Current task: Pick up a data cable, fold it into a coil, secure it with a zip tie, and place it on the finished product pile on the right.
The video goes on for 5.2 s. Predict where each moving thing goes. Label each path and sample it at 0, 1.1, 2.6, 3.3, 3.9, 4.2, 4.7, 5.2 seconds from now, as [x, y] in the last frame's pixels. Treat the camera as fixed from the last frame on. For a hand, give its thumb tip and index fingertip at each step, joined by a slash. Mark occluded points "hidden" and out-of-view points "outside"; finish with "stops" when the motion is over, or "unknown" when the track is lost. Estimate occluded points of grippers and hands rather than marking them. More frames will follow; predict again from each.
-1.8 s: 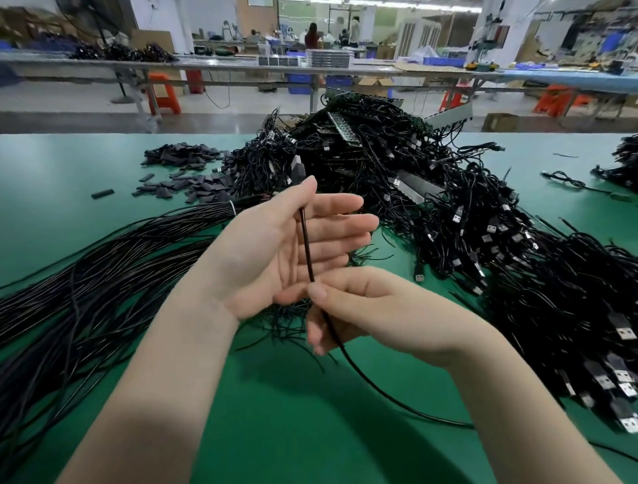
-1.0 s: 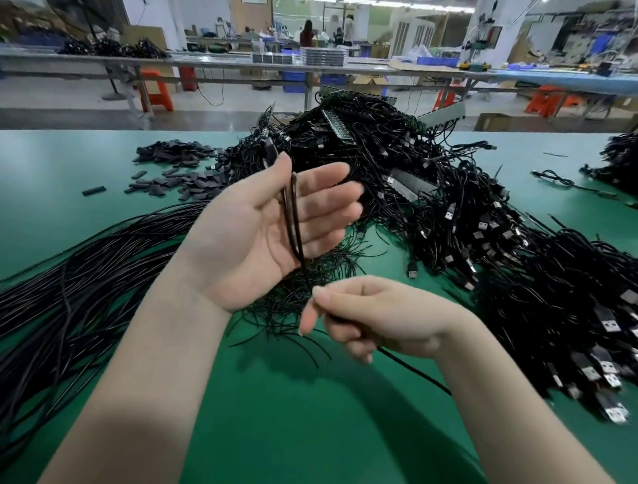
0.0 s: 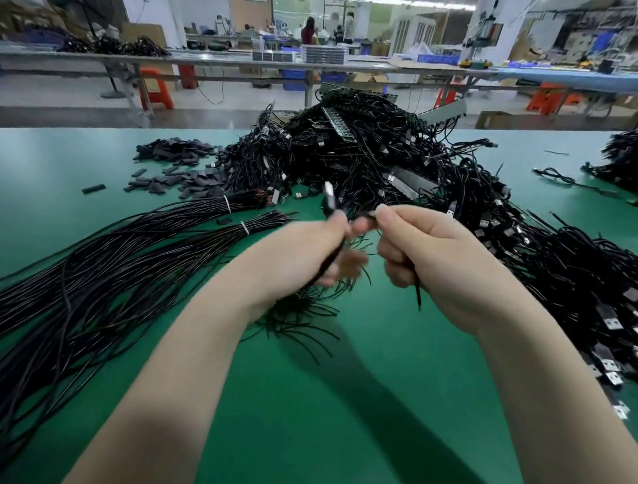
black USB data cable: [335, 247] [339, 234] [345, 320] [283, 258] [296, 258] [296, 259] [295, 260] [307, 270]
thin black tie: hidden hidden hidden hidden [352, 280] [355, 279] [362, 278] [312, 277]
left hand: [350, 212]/[375, 237] [346, 188]/[365, 213] [353, 330]/[358, 310] [284, 267]/[295, 278] [290, 271]/[297, 289] [291, 271]/[299, 288] [291, 270]/[300, 288] [302, 278]/[305, 295]
right hand: [374, 206]/[357, 238] [320, 248]/[321, 259] [341, 322]/[361, 345] [338, 278]/[345, 272] [356, 276]/[354, 279] [358, 276]/[361, 281] [372, 265]/[372, 274] [321, 274]/[311, 275]

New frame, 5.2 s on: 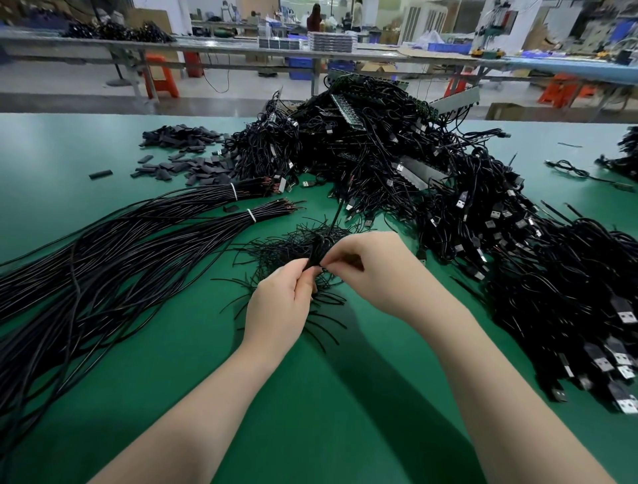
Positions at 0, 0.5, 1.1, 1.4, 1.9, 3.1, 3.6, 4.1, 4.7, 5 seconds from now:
black USB data cable: [315, 257] [314, 267] [319, 266] [324, 266] [344, 284] [316, 262] [317, 250] [309, 249] [310, 280] [308, 281]
thin black tie: [320, 264] [318, 269] [322, 264] [324, 259] [335, 280] [311, 269] [314, 263] [322, 262] [319, 264] [318, 268]
left hand: [309, 265]/[313, 283] [310, 268]/[310, 265] [314, 270]/[316, 271] [320, 273]/[314, 269] [329, 289]/[322, 298] [301, 260]/[318, 281] [303, 259]/[319, 262] [317, 254]/[327, 268] [319, 248]/[327, 268] [319, 248]/[325, 272]
right hand: [329, 261]/[319, 262] [330, 263]/[315, 265] [332, 260]/[320, 263] [332, 254]/[320, 256] [334, 271]/[338, 271] [309, 269]/[318, 272] [315, 265]/[323, 272] [318, 267]/[324, 275] [317, 270]/[326, 274] [324, 269]/[326, 270]

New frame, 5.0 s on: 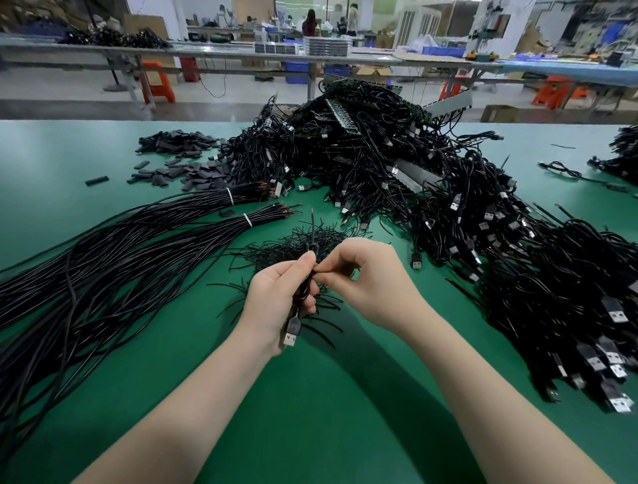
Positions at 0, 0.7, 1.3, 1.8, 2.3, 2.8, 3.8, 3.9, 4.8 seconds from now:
black USB data cable: [303, 285] [314, 284] [324, 284] [322, 279] [310, 276] [314, 272] [325, 292] [325, 290] [328, 280]
thin black tie: [313, 272] [320, 272] [328, 270] [330, 271] [314, 263] [321, 270] [332, 287] [332, 285] [334, 280]
left hand: [314, 252]/[319, 277] [317, 265]/[323, 270] [328, 275]/[340, 270] [328, 274]/[332, 269] [307, 255]/[319, 260] [318, 264]/[319, 254] [328, 280]/[324, 270] [330, 281]/[324, 271] [330, 274]/[332, 267]
right hand: [319, 273]/[321, 274] [325, 275]/[332, 261] [326, 267]/[333, 280] [326, 280]/[327, 278] [320, 260]/[316, 257] [318, 273]/[321, 277] [330, 282]/[328, 301] [332, 286]/[329, 299] [334, 279]/[333, 285]

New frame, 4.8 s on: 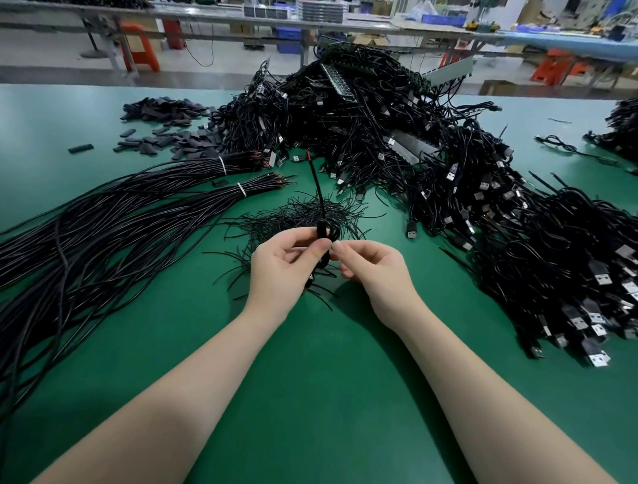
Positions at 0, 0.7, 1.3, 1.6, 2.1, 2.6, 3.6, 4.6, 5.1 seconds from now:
black USB data cable: [326, 245] [323, 268] [323, 261] [323, 259] [587, 159] hidden hidden hidden hidden
black USB data cable: hidden hidden hidden hidden hidden hidden [45, 272] [346, 274] [330, 225]
left hand: [328, 239]/[330, 231] [326, 232]/[344, 245] [322, 237]/[339, 242] [326, 238]/[342, 251] [328, 252]/[344, 240] [196, 188]/[194, 179] [49, 134]/[60, 126] [103, 232]/[107, 222] [320, 92]/[322, 100]
right hand: [332, 245]/[331, 251] [333, 252]/[326, 243] [327, 248]/[340, 232] [325, 253]/[320, 249] [600, 177]/[603, 161] [372, 248]/[374, 230] [308, 246]/[309, 195] [567, 306]/[591, 345] [329, 173]/[316, 205]

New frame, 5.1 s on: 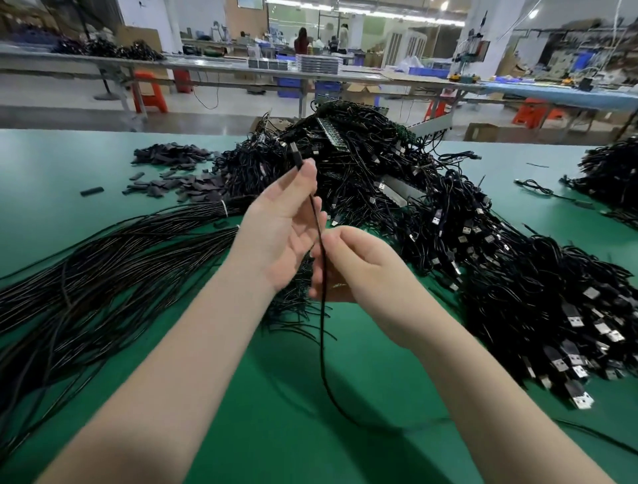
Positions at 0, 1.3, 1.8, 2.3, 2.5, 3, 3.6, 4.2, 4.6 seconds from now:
black USB data cable: [323, 274] [295, 228] [317, 283] [300, 245] [320, 263] [329, 238] [354, 253] [356, 341] [338, 310]
left hand: [314, 164]/[316, 167] [294, 172]/[348, 185] [349, 254]/[340, 319] [349, 203]/[327, 256] [338, 221]/[363, 255] [337, 184]/[347, 213] [314, 235]/[304, 187] [325, 343]/[318, 346] [337, 313]/[319, 309]
right hand: [322, 229]/[310, 257] [299, 295]/[300, 325] [357, 239]/[378, 269] [332, 277]/[360, 298] [375, 214]/[371, 246] [320, 254]/[316, 260] [345, 254]/[341, 276] [348, 322]/[355, 354] [340, 293]/[354, 312]

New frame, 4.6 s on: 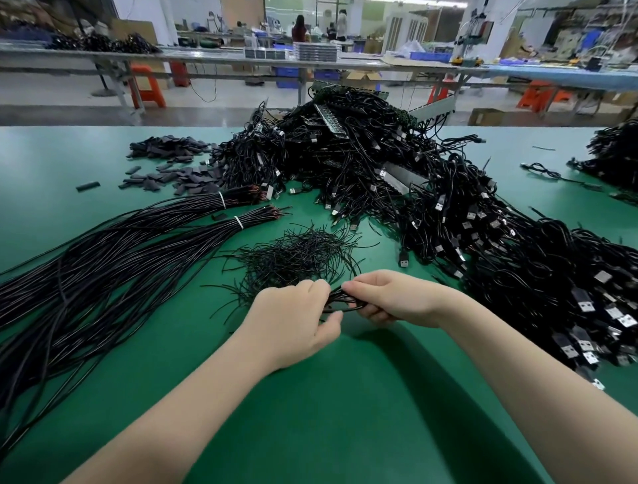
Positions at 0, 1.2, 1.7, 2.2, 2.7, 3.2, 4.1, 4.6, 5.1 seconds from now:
black USB data cable: [339, 299] [294, 240] [314, 255] [327, 268] [337, 278] [359, 298] [312, 250] [319, 211] [327, 223]
thin black tie: hidden [344, 263] [349, 274] [328, 274] [339, 272] [349, 291] [316, 256] [322, 214] [331, 222]
left hand: [337, 303]/[319, 299] [290, 247]/[298, 266] [306, 260]/[302, 253] [320, 272]/[319, 271] [335, 276]/[330, 276] [346, 295]/[336, 302] [311, 253]/[310, 239] [323, 210]/[336, 212] [334, 219]/[339, 219]
right hand: [340, 283]/[355, 301] [348, 256]/[349, 256] [351, 266]/[348, 264] [333, 272]/[342, 266] [344, 265]/[346, 267] [343, 286]/[357, 289] [316, 259]/[316, 261] [322, 220]/[321, 212] [331, 224]/[332, 222]

